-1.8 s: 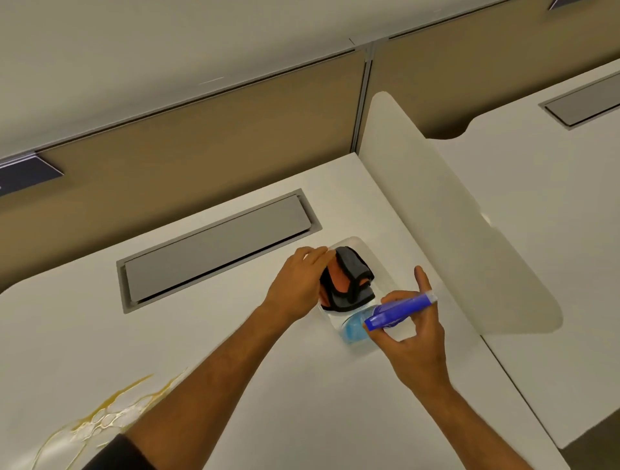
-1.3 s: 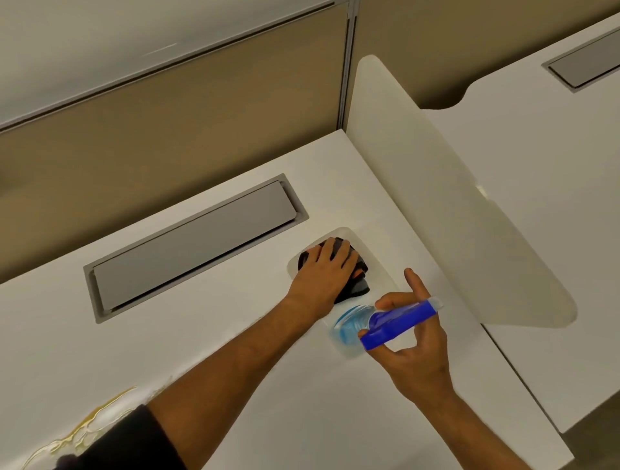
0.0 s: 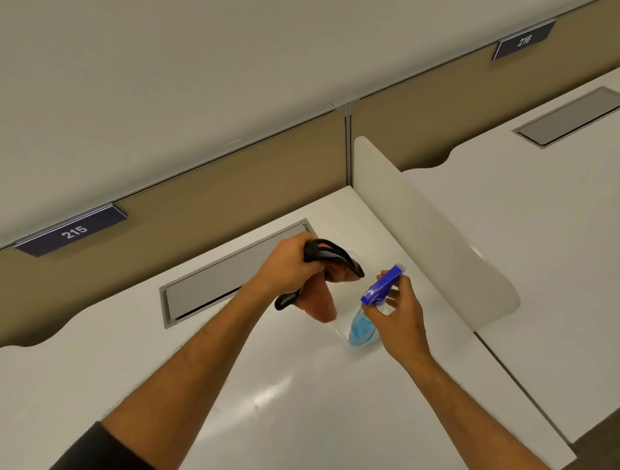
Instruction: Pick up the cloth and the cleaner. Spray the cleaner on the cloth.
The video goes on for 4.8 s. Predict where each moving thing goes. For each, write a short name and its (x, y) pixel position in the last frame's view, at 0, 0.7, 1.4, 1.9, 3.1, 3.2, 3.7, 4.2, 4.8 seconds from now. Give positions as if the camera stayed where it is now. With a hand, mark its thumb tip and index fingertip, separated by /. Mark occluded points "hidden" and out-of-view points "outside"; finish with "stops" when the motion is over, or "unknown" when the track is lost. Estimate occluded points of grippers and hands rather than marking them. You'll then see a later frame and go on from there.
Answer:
orange and grey cloth: (321, 278) (170, 325) outside outside outside outside outside outside outside
spray bottle with blue trigger head: (371, 310) (309, 427) outside outside outside outside outside outside outside
left hand: (322, 261)/(320, 252) (182, 279)/(172, 270) outside outside outside outside outside outside/(33, 346) outside
right hand: (362, 305)/(389, 274) (268, 350)/(279, 347) outside outside outside outside outside outside outside

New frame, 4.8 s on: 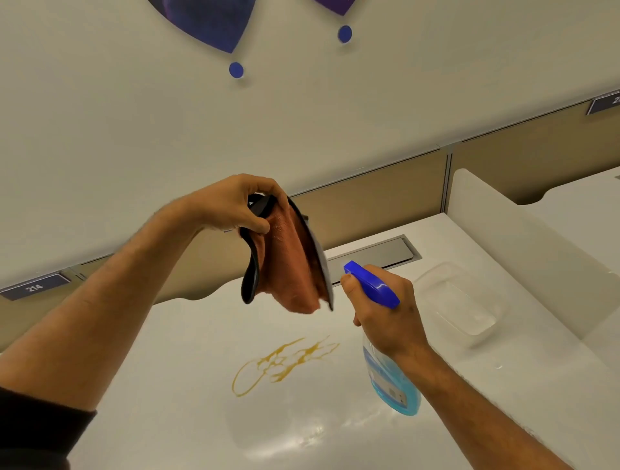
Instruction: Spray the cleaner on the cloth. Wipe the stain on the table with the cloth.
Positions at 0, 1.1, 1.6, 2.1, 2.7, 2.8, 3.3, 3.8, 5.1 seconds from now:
orange and grey cloth: (288, 257) (289, 260) (311, 291) (315, 325) (288, 336) (287, 338) (305, 306) (325, 346) (330, 367)
spray bottle with blue trigger head: (387, 349) (391, 348) (437, 347) (454, 364) (480, 378) stops
left hand: (266, 227)/(285, 208) (268, 235)/(302, 207) (291, 270)/(323, 247) (295, 312)/(327, 289) (273, 315)/(308, 300) (274, 319)/(308, 305) (283, 292)/(302, 268) (285, 363)/(290, 343) (239, 393)/(226, 367)
right hand: (348, 279)/(353, 287) (349, 284)/(354, 297) (410, 305)/(420, 301) (427, 336)/(448, 313) (352, 314)/(373, 273) (313, 330)/(326, 277) (318, 293)/(316, 287) (322, 364)/(331, 360) (314, 398)/(323, 356)

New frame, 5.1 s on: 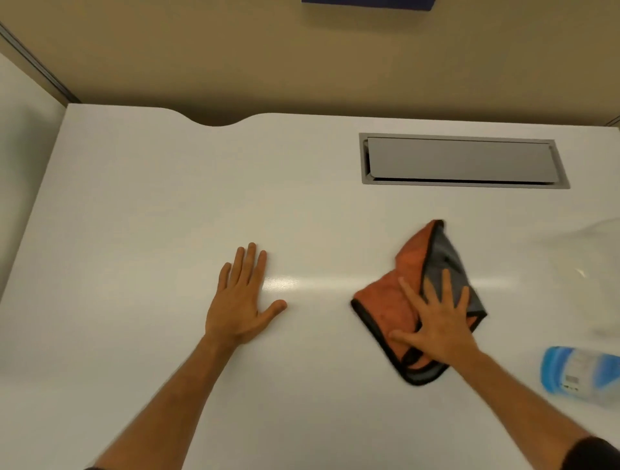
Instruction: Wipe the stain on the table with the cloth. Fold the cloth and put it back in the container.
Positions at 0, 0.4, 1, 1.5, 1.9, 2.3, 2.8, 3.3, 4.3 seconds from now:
orange and grey cloth: (418, 302) (309, 257) (408, 282) (286, 264) (411, 237) (392, 325) (408, 336) (400, 338) (511, 324)
left hand: (283, 298)/(261, 253) (280, 299)/(254, 249) (288, 306)/(273, 258) (290, 325)/(268, 256) (288, 311)/(270, 256) (291, 309)/(268, 258) (364, 317)/(340, 283) (360, 320)/(370, 315) (556, 225)/outside
right hand: (387, 334)/(403, 280) (270, 300)/(285, 243) (371, 312)/(392, 262) (255, 319)/(256, 267) (376, 255)/(403, 214) (352, 343)/(389, 300) (474, 365)/(475, 356) (419, 308)/(418, 271) (534, 334)/(508, 322)

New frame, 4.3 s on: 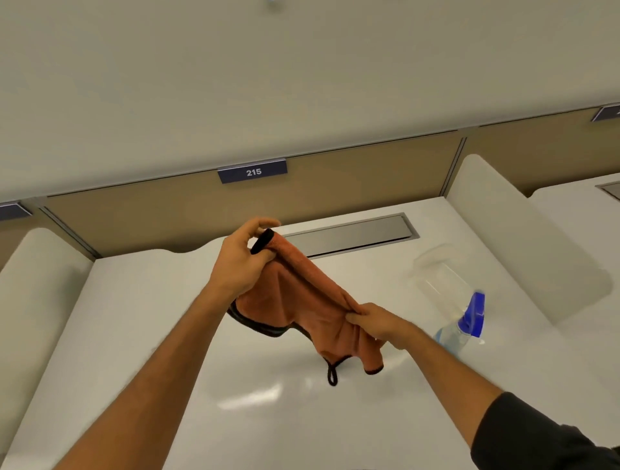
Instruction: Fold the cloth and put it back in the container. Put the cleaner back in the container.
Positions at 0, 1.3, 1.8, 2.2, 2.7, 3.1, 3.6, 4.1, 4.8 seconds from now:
orange and grey cloth: (305, 300) (317, 277) (348, 276) (351, 235) (472, 226) (486, 238) (450, 253) (466, 243) (477, 248)
left hand: (271, 249)/(279, 222) (273, 252)/(281, 206) (327, 275)/(326, 262) (345, 234)/(338, 226) (440, 238)/(391, 203) (458, 260)/(443, 260) (430, 258)/(425, 256) (422, 271)/(423, 262) (468, 349)/(455, 326)
right hand: (347, 313)/(346, 315) (329, 284)/(322, 276) (341, 247)/(334, 243) (365, 253)/(382, 210) (482, 211)/(479, 192) (479, 219)/(486, 209) (451, 259)/(445, 246) (471, 251)/(465, 236) (463, 329)/(457, 296)

